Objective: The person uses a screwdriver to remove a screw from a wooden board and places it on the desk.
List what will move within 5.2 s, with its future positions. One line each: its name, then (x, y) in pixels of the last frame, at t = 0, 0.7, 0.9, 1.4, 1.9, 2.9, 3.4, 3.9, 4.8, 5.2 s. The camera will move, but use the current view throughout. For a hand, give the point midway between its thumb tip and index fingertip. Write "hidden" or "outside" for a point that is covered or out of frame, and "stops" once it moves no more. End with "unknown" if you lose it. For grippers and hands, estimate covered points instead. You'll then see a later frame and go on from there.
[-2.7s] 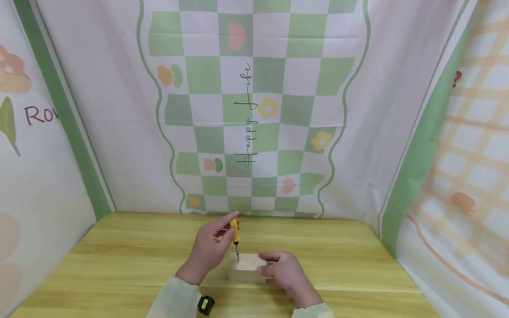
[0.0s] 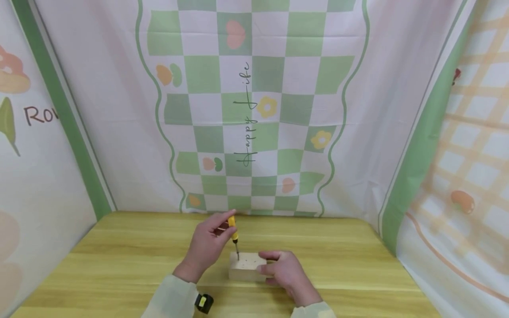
yellow-handled screwdriver: (234, 234) (232, 235) (233, 235) (233, 234) (234, 234) (234, 235) (233, 235) (231, 234) (189, 266) (188, 274)
left hand: (247, 220) (245, 220) (243, 220) (245, 221) (247, 221) (248, 222) (247, 222) (244, 220) (206, 242) (206, 253)

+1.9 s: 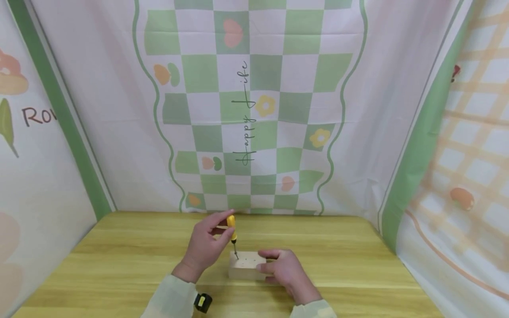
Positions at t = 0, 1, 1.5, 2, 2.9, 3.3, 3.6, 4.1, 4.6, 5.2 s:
yellow-handled screwdriver: (233, 233) (233, 235) (232, 236) (229, 236) (183, 266) (183, 271) (184, 271) (181, 270) (184, 257) (184, 257)
left hand: (246, 220) (247, 221) (246, 221) (243, 219) (205, 242) (205, 252) (207, 255) (202, 255) (197, 252) (202, 253)

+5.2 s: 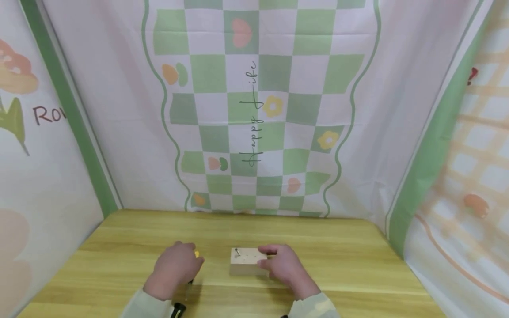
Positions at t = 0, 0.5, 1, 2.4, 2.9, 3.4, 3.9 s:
small dark screw: (238, 252) (238, 252) (238, 252) hidden (242, 245) (274, 247) (275, 290)
left hand: (208, 254) (218, 253) (230, 251) (248, 252) (248, 253) (249, 250) (248, 245)
right hand: (268, 256) (270, 252) (258, 230) (242, 250) (252, 236) (283, 238) (283, 282)

